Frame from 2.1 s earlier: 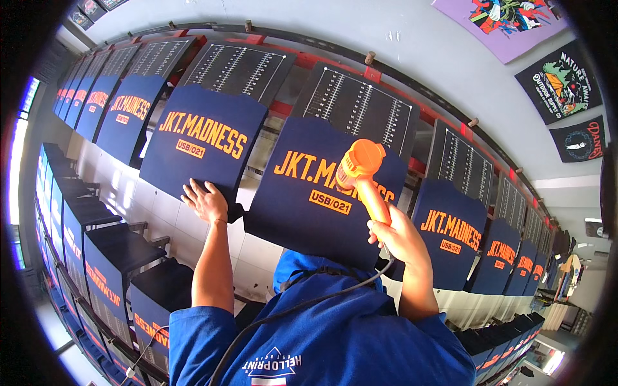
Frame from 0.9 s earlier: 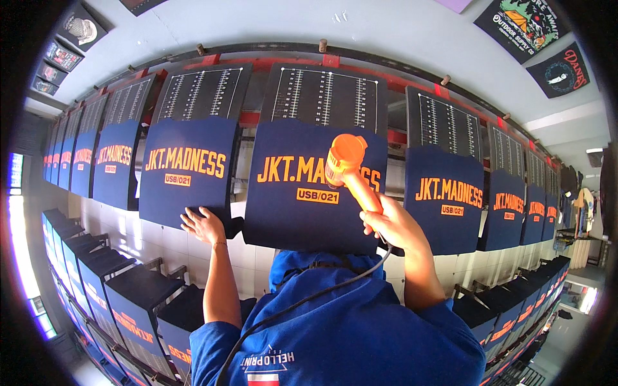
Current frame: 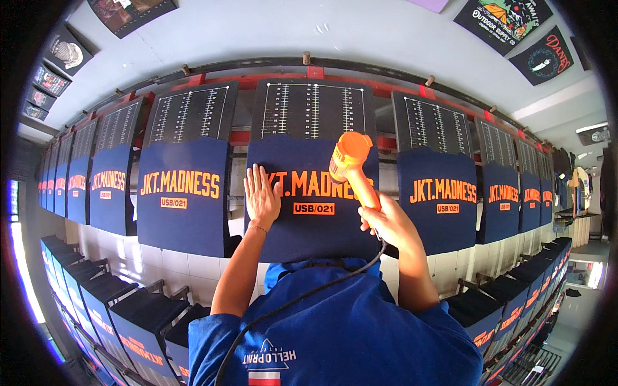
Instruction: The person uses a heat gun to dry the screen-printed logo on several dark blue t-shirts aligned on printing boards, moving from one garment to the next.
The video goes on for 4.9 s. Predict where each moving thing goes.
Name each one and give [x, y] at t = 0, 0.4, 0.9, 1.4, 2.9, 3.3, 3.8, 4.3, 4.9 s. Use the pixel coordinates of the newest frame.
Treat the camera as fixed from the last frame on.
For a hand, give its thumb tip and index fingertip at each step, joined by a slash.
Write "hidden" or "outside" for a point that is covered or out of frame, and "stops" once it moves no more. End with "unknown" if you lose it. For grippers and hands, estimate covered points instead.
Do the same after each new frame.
orange corded heat gun: [354, 172] [353, 181] [360, 178] [363, 182] [373, 190] [390, 191] [383, 187] [379, 171] [395, 175]
left hand: [277, 184]/[260, 167] [280, 194]/[264, 176] [279, 209]/[261, 191] [279, 208]/[262, 191] [249, 220]/[238, 223] [248, 218]/[242, 225] stops
right hand: [360, 210]/[361, 203] [360, 221]/[361, 213] [363, 218]/[363, 205] [368, 223]/[367, 211] [389, 225]/[385, 216] [405, 227]/[400, 214] [400, 224]/[393, 210] [395, 204]/[390, 196] [405, 210]/[401, 198]

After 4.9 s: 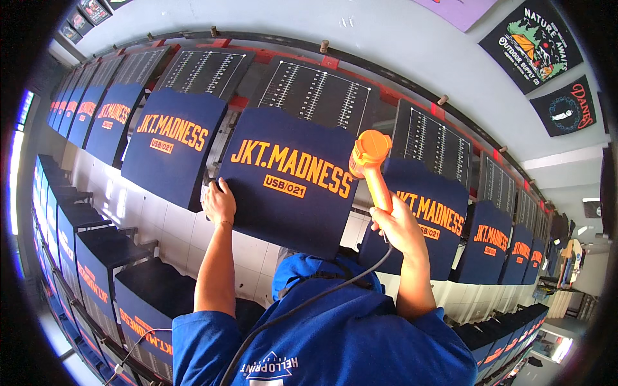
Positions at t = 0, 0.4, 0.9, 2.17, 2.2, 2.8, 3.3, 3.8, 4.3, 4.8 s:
orange corded heat gun: [372, 171] [371, 169] [371, 181] [324, 194] [326, 195] [309, 191] [296, 186] [284, 182] [275, 176] [270, 175]
left hand: [222, 179]/[217, 187] [221, 179]/[216, 187] [221, 179]/[216, 187] [218, 181]/[204, 167] [215, 179]/[201, 165] [166, 151]/[152, 148] [176, 158]/[164, 147] [177, 152]/[164, 142] [167, 148]/[154, 144] [175, 156]/[164, 147]
right hand: [373, 209]/[374, 198] [372, 208]/[371, 197] [377, 221]/[377, 212] [322, 238]/[325, 224] [322, 239]/[325, 225] [295, 232]/[303, 223] [287, 229]/[293, 219] [276, 226]/[282, 217] [266, 219]/[273, 212] [262, 219]/[271, 209]

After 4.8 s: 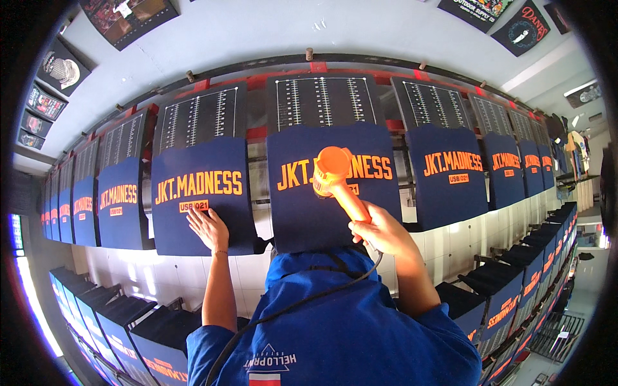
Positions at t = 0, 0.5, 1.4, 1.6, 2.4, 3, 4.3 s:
orange corded heat gun: [337, 184] [382, 167] [458, 143] [455, 142] [453, 157] [457, 154] [464, 142]
right hand: [350, 225]/[349, 214] [393, 207]/[389, 201] [470, 171]/[465, 166] [469, 168]/[462, 164] [470, 186]/[461, 178] [472, 183]/[465, 176] [476, 168]/[469, 161]

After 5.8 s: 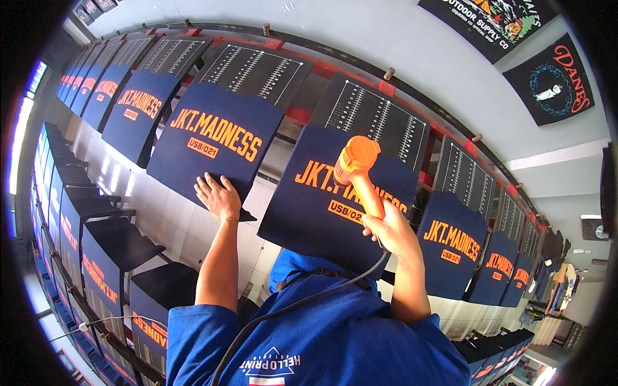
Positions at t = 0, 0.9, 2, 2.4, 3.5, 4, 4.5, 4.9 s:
orange corded heat gun: [359, 176] [364, 170] [371, 192] [383, 179] [391, 190] [388, 201] [400, 184] [400, 203]
right hand: [364, 217]/[365, 205] [366, 213]/[368, 202] [377, 235]/[378, 222] [379, 219]/[383, 209] [379, 227]/[381, 219] [380, 239]/[382, 231] [386, 218]/[389, 210] [388, 240]/[391, 230]

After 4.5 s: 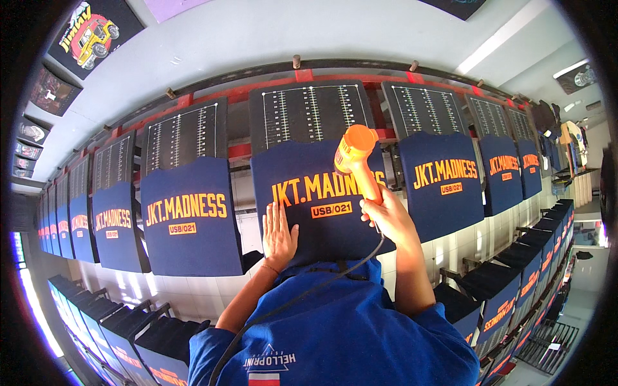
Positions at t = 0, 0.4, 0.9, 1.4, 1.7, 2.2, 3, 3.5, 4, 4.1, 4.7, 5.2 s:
orange corded heat gun: [358, 163] [368, 180] [366, 164] [377, 185] [374, 164] [385, 161] [392, 182] [400, 181] [396, 176] [396, 171] [397, 161] [409, 166]
left hand: [295, 226]/[280, 206] [291, 224]/[274, 205] [292, 224]/[275, 206] [297, 220]/[280, 201] [296, 229]/[278, 212] [261, 236]/[246, 233] [241, 373]/[257, 366] [300, 332]/[304, 324] [305, 343]/[309, 335] [303, 343]/[307, 336] [230, 329]/[220, 314] [197, 335]/[192, 324]
right hand: [362, 202]/[363, 191] [375, 220]/[374, 208] [368, 203]/[370, 190] [384, 224]/[384, 212] [383, 202]/[380, 190] [399, 197]/[395, 188] [414, 215]/[405, 204] [423, 214]/[414, 202] [418, 208]/[410, 198] [416, 205]/[408, 192] [412, 195]/[406, 185] [422, 199]/[417, 191]

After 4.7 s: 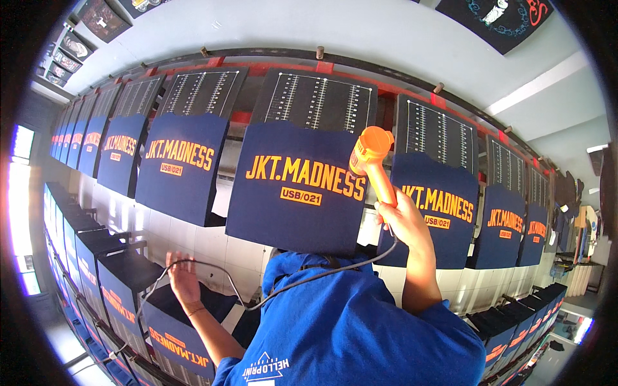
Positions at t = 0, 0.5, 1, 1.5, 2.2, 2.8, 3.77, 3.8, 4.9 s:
orange corded heat gun: [373, 165] [384, 175] [384, 173] [384, 189] [361, 195] [325, 202] [311, 197] [310, 197] [281, 187]
left hand: [172, 268]/[170, 253] [141, 259]/[142, 249] [117, 278]/[112, 264] [171, 214]/[176, 207] [176, 201]/[173, 196] stops
right hand: [376, 205]/[376, 194] [387, 213]/[387, 204] [384, 213]/[384, 204] [382, 228]/[381, 218] [349, 229]/[353, 224] [315, 243]/[321, 235] [302, 239]/[311, 227] [303, 239]/[311, 227] [277, 230]/[284, 230]

